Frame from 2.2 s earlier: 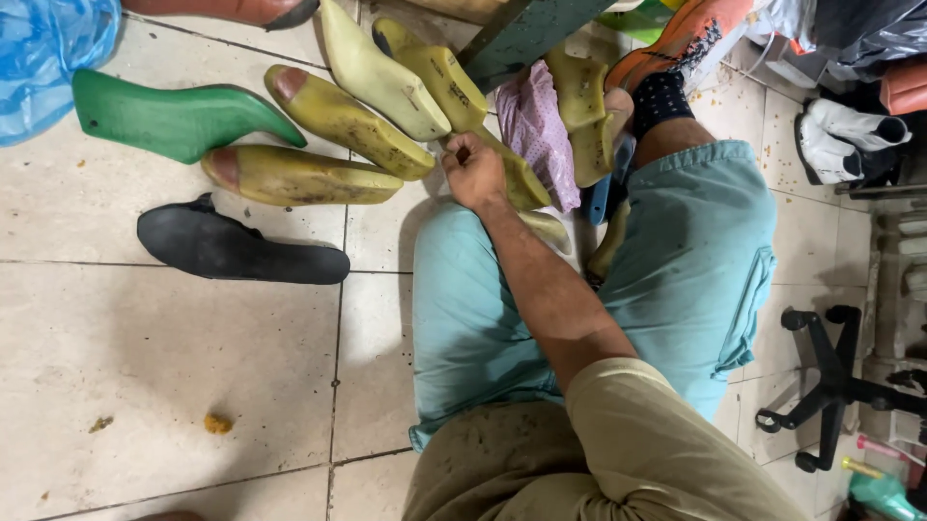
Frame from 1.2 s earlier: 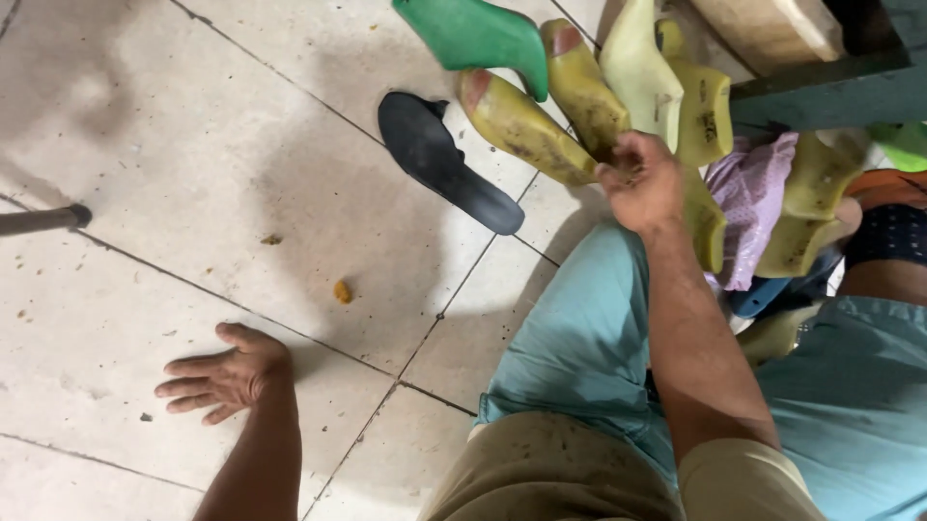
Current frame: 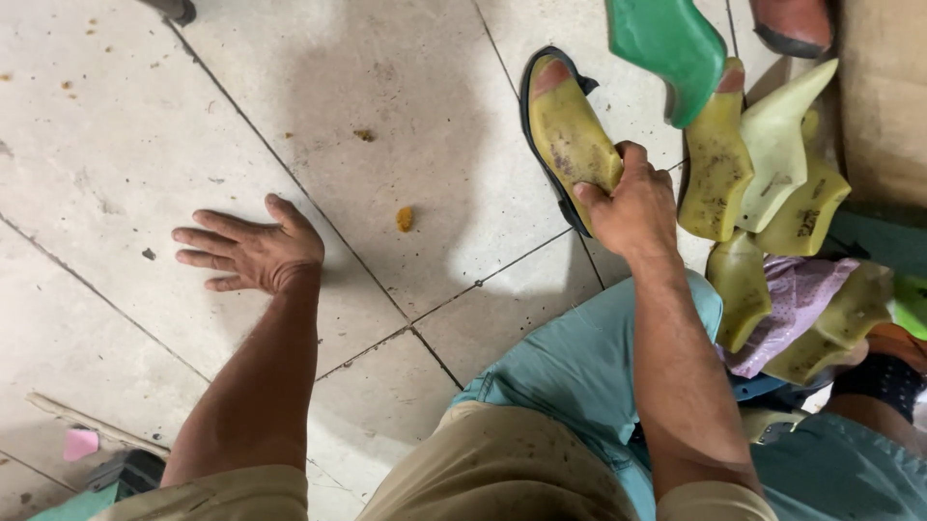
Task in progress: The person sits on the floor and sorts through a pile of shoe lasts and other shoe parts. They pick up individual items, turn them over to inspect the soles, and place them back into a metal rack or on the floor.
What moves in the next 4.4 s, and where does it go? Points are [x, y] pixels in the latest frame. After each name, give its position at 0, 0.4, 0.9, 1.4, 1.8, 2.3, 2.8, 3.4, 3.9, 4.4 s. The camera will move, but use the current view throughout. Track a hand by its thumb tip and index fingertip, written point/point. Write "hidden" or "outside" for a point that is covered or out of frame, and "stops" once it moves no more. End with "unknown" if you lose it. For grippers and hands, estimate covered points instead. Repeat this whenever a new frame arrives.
yellow shoe last with brown toe: [575, 140] [577, 147] [570, 138] [572, 133] [576, 139] [570, 141] [574, 139] [570, 144] [678, 271] [803, 372]
black heeled shoe sole: [547, 156] [547, 156] [547, 156] [547, 156] [537, 132] [536, 137] [535, 135] [532, 138] [617, 255] [740, 358]
left hand: [274, 198]/[196, 219] [272, 197]/[196, 221] [269, 193]/[193, 222] [260, 190]/[185, 216] [261, 187]/[185, 214] [260, 193]/[185, 217] [255, 194]/[181, 220] [256, 189]/[183, 219] [270, 193]/[192, 220] [411, 246]/[383, 213]
right hand: [583, 190]/[620, 159] [582, 195]/[615, 149] [579, 184]/[613, 150] [572, 188]/[609, 143] [596, 165]/[593, 116] [594, 152]/[585, 113] [598, 150]/[589, 115] [591, 167]/[588, 133] [741, 318]/[699, 247] [867, 408]/[818, 341]

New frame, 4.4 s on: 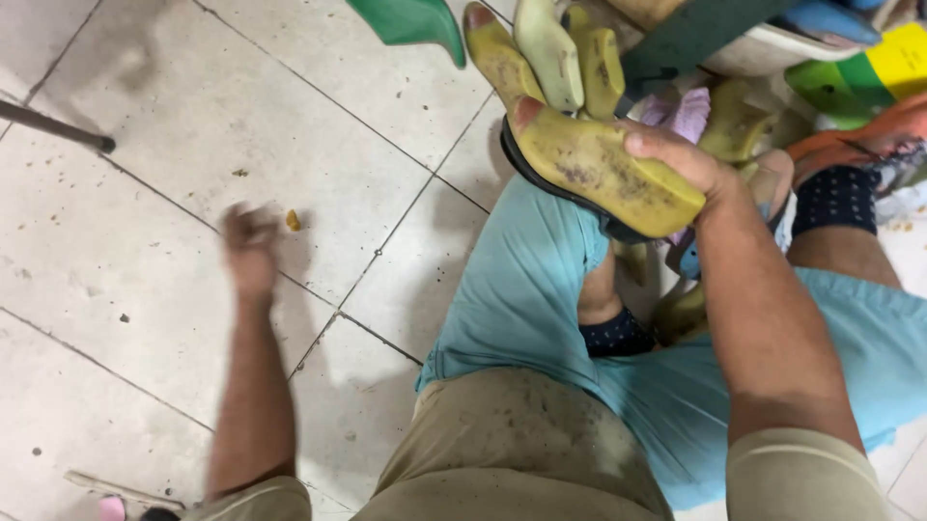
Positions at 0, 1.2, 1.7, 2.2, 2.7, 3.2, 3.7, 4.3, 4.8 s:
yellow shoe last with brown toe: [605, 168] [690, 108] outside outside outside outside outside outside [655, 76]
black heeled shoe sole: [568, 192] [670, 178] outside outside outside [759, 72] [721, 84] [697, 97] [636, 166]
left hand: [280, 226]/[247, 207] [603, 80]/[558, 43] outside outside outside outside outside outside [576, 29]/[513, 36]
right hand: [624, 148]/[590, 133] [793, 160]/[784, 132] outside outside outside outside outside outside [820, 78]/[699, 69]

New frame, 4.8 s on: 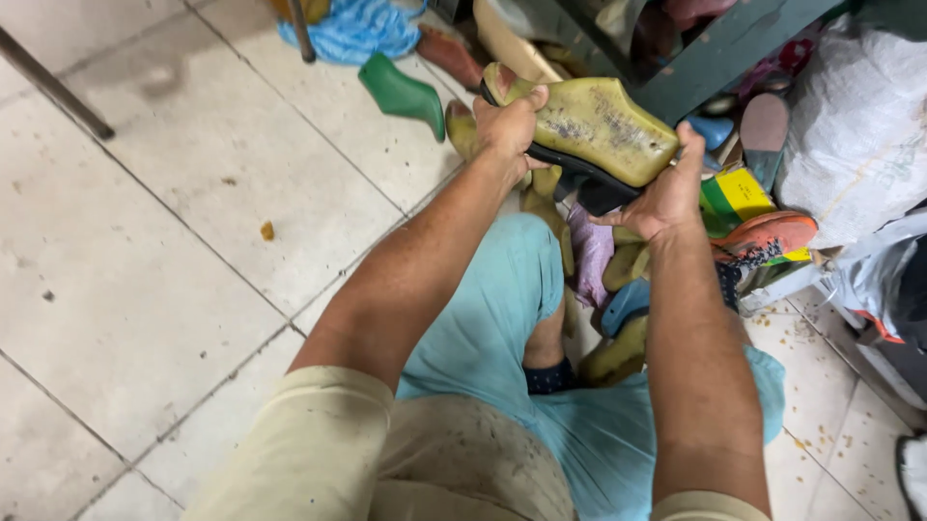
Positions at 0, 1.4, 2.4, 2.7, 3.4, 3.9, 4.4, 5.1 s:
yellow shoe last with brown toe: [591, 124] [656, 254] [622, 301] [618, 283] [589, 355] [592, 377] [594, 377] [635, 345]
black heeled shoe sole: [579, 169] [612, 261] [582, 291] [577, 286] [565, 313] [588, 335] [584, 335] [609, 317]
left hand: [543, 86]/[498, 94] [631, 176]/[639, 157] [624, 272]/[614, 201] [624, 252]/[603, 190] [580, 354]/[628, 270] [584, 386]/[640, 300] [587, 377]/[627, 294] [554, 356]/[590, 311]
right hand: [683, 125]/[618, 128] [651, 286]/[646, 209] [632, 333]/[615, 290] [632, 308]/[607, 273] [646, 338]/[679, 245] [627, 344]/[650, 280] [654, 316]/[639, 297] [717, 269]/[694, 268]

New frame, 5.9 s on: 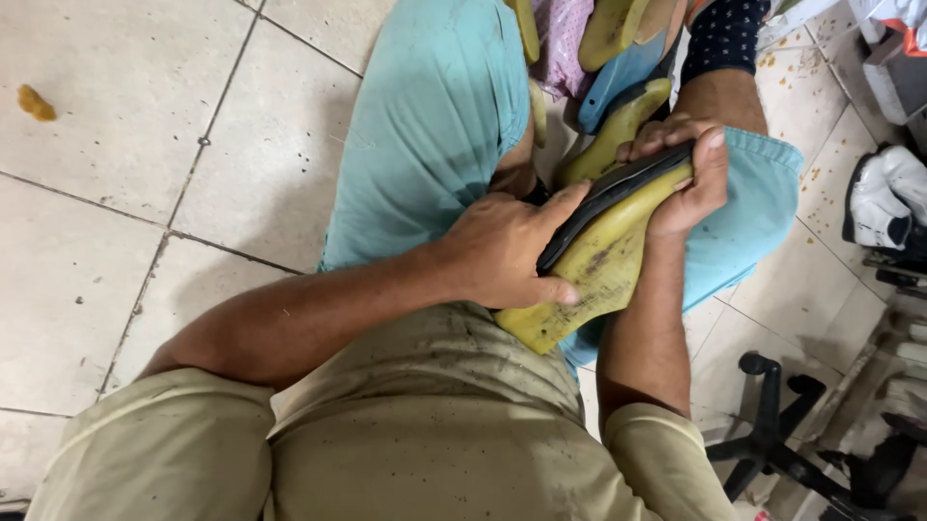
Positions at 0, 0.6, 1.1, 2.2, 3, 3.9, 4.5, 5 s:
yellow shoe last with brown toe: [597, 258] [593, 256] [609, 212] outside outside stops
black heeled shoe sole: [579, 217] [592, 198] [584, 165] outside outside stops
left hand: [571, 295]/[586, 174] [565, 280]/[574, 184] [553, 317]/[583, 188] outside outside outside outside outside
right hand: [722, 129]/[673, 138] [701, 131]/[660, 142] [713, 85]/[686, 99] outside outside outside outside outside

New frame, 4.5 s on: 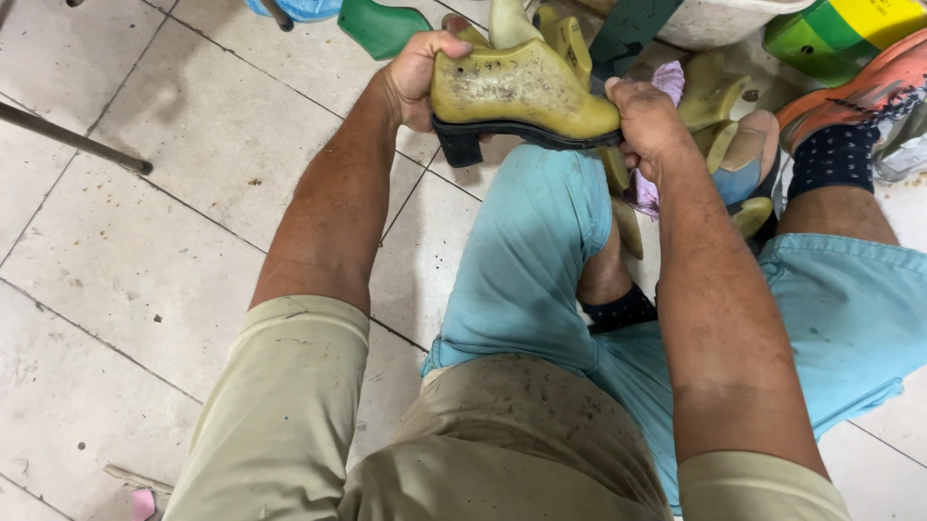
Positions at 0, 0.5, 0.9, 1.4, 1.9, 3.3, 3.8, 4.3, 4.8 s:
yellow shoe last with brown toe: [519, 93] [520, 91] [521, 91] [523, 92] [529, 122] [513, 157] [395, 126] [387, 139] [388, 145]
black heeled shoe sole: [510, 135] [509, 134] [511, 133] [513, 133] [548, 68] [508, 119] [410, 179] [368, 155] [364, 158]
left hand: [467, 52]/[515, 73] [467, 49]/[512, 72] [467, 51]/[513, 73] [468, 51]/[512, 73] [458, 183]/[490, 93] [447, 209]/[461, 121] [369, 169]/[394, 145] [403, 139]/[403, 144] [256, 235]/[205, 268]
right hand: [608, 77]/[609, 93] [613, 79]/[616, 100] [612, 79]/[621, 100] [610, 80]/[616, 105] [586, 69]/[594, 73] [544, 147]/[555, 96] [555, 154]/[552, 104] [601, 118]/[611, 93] [513, 111]/[527, 85]

